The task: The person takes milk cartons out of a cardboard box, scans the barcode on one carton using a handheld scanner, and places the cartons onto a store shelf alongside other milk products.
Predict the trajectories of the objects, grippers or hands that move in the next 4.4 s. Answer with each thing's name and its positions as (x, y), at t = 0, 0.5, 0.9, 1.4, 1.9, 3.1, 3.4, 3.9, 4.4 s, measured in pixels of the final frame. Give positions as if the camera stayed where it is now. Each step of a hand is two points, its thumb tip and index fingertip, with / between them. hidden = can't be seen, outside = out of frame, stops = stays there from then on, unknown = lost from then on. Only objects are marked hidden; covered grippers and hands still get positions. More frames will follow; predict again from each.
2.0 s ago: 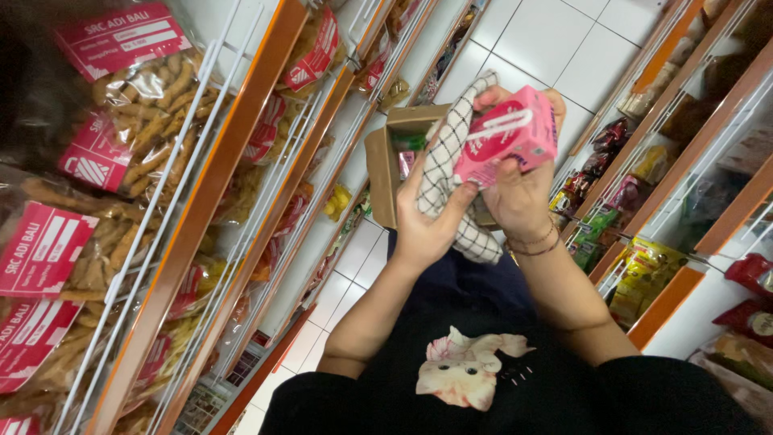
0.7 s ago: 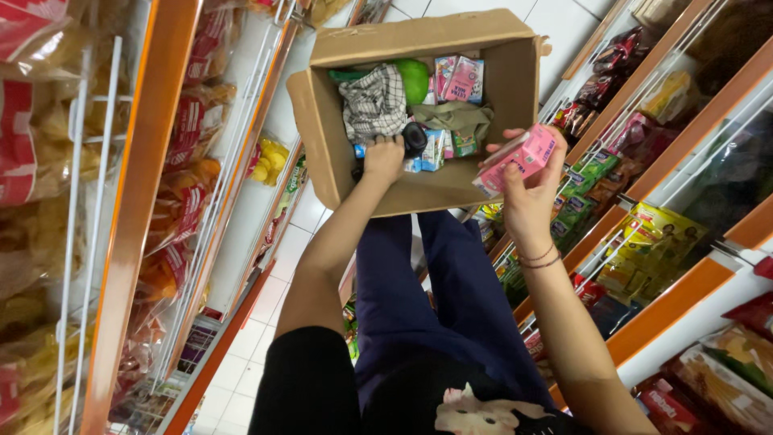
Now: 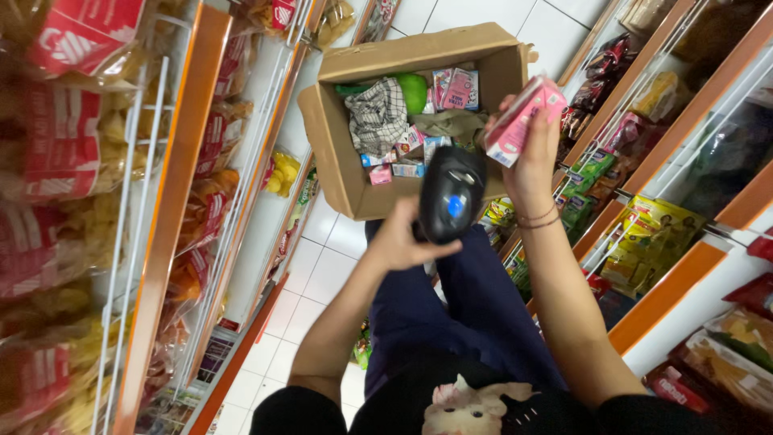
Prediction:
pink Ultra Milk carton: (524, 120) (515, 107) (528, 118) (518, 137) (490, 187) outside outside outside outside
black handheld barcode scanner: (451, 196) (470, 232) (423, 137) (418, 127) hidden hidden hidden hidden hidden
left hand: (456, 247)/(450, 214) (472, 280)/(471, 243) (426, 171)/(403, 142) (409, 149)/(409, 129) (474, 259)/(434, 195) outside outside outside outside
right hand: (547, 112)/(531, 88) (545, 96)/(519, 75) (543, 105)/(550, 71) (542, 144)/(538, 91) (485, 213)/(530, 103) outside outside outside outside

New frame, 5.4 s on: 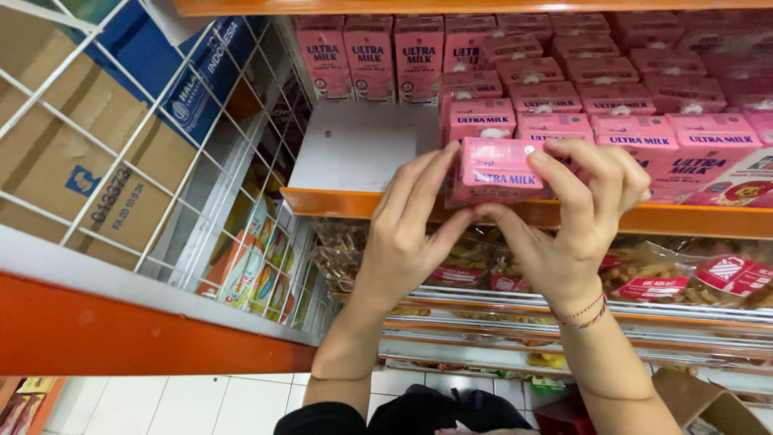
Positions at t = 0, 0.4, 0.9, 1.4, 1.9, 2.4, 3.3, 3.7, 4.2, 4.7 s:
pink Ultra Milk carton: (498, 172) (490, 152) (490, 147) (489, 147) (482, 152) (484, 153) hidden hidden hidden hidden
left hand: (467, 213)/(452, 148) (474, 194)/(461, 141) (477, 188)/(463, 131) (474, 189)/(463, 135) (469, 189)/(457, 130) (478, 199)/(451, 140) outside outside outside outside
right hand: (479, 201)/(535, 162) (493, 188)/(548, 126) (499, 179)/(544, 132) (504, 182)/(546, 139) (503, 185)/(545, 138) (503, 181)/(548, 137) outside outside outside outside

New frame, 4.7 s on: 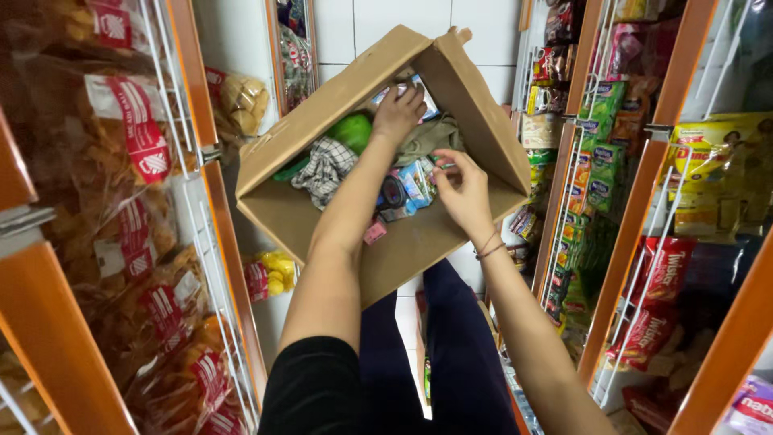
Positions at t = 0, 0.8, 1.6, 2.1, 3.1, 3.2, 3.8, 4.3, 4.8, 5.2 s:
pink Ultra Milk carton: (430, 143) (471, 202) (516, 235) (729, 367) outside outside outside outside (598, 300) (537, 258)
olive green cloth: (432, 138) (432, 138) (530, 229) outside hidden outside hidden outside (423, 187) (432, 166)
left hand: (417, 117)/(419, 103) (419, 144)/(405, 125) (500, 285)/(503, 223) outside unknown
right hand: (437, 173)/(436, 156) (471, 194)/(468, 171) (553, 227)/(533, 222) outside unknown

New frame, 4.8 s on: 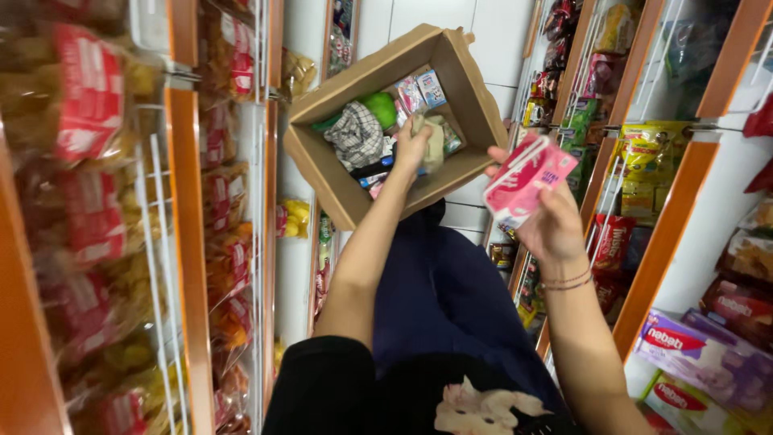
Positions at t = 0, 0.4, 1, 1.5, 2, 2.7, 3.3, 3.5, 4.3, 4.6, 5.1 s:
pink Ultra Milk carton: (529, 180) (498, 176) (454, 162) (450, 158) (443, 153) (462, 175) (498, 179) (469, 188) (496, 151) (486, 155) (477, 155)
white checkered cloth: (355, 133) (355, 133) (348, 127) (427, 160) (453, 223) (463, 260) (433, 204) (418, 202) (370, 126) stops
black handheld barcode scanner: (377, 167) (377, 167) (377, 167) (377, 167) (377, 167) (377, 167) (377, 167) (377, 167) (377, 167) (377, 167) (398, 145)
left hand: (432, 125)/(424, 108) (432, 133)/(408, 108) (360, 130)/(324, 129) (441, 204)/(414, 160) (442, 274)/(442, 254) (460, 276)/(466, 277) (442, 237)/(420, 185) (422, 206)/(422, 169) (391, 156)/(387, 151) (384, 174)/(376, 150) (394, 163)/(382, 155)
right hand: (546, 192)/(528, 142) (497, 182)/(483, 165) (447, 174)/(452, 128) (452, 168)/(431, 138) (487, 182)/(433, 146) (502, 206)/(453, 169) (500, 212)/(502, 141) (427, 212)/(495, 156) (485, 152)/(515, 126) (476, 158)/(503, 130) (469, 156)/(493, 130)

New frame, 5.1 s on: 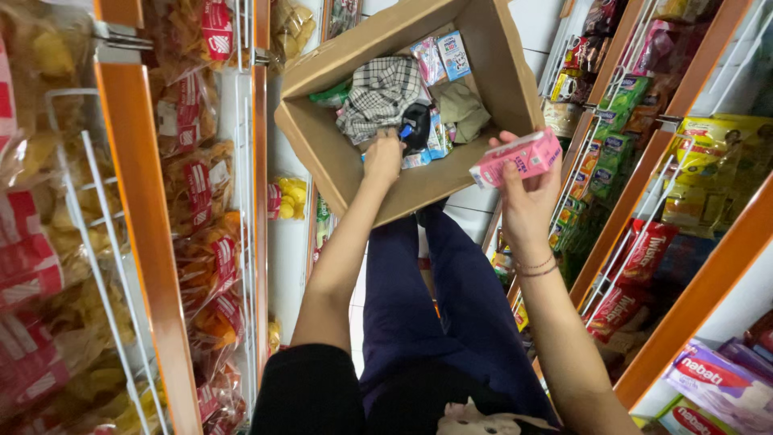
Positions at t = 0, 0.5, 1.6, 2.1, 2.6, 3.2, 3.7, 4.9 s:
pink Ultra Milk carton: (517, 158) (536, 131) (546, 187) (577, 295) outside outside outside outside
black handheld barcode scanner: (412, 127) (438, 204) (409, 131) hidden hidden hidden hidden hidden
left hand: (405, 145)/(391, 134) (431, 249)/(427, 208) (393, 172)/(403, 123) (491, 378)/(484, 318) unknown
right hand: (507, 161)/(540, 128) (545, 122)/(550, 91) (548, 179)/(551, 151) (567, 343)/(631, 224) unknown

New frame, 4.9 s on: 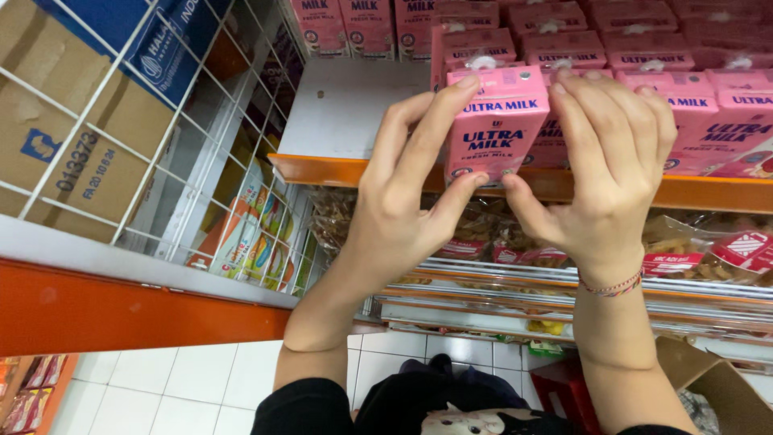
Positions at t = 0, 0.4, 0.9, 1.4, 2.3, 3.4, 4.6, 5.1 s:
pink Ultra Milk carton: (495, 124) (397, 115) (414, 111) (415, 113) (410, 115) hidden hidden hidden
left hand: (480, 177)/(463, 99) (421, 164)/(362, 95) (409, 152)/(372, 90) (404, 150)/(381, 88) (477, 193)/(474, 169) outside outside/(693, 430) outside
right hand: (499, 164)/(558, 86) (518, 143)/(525, 96) (482, 142)/(494, 100) (469, 154)/(475, 107) (504, 174)/(491, 155) outside outside outside

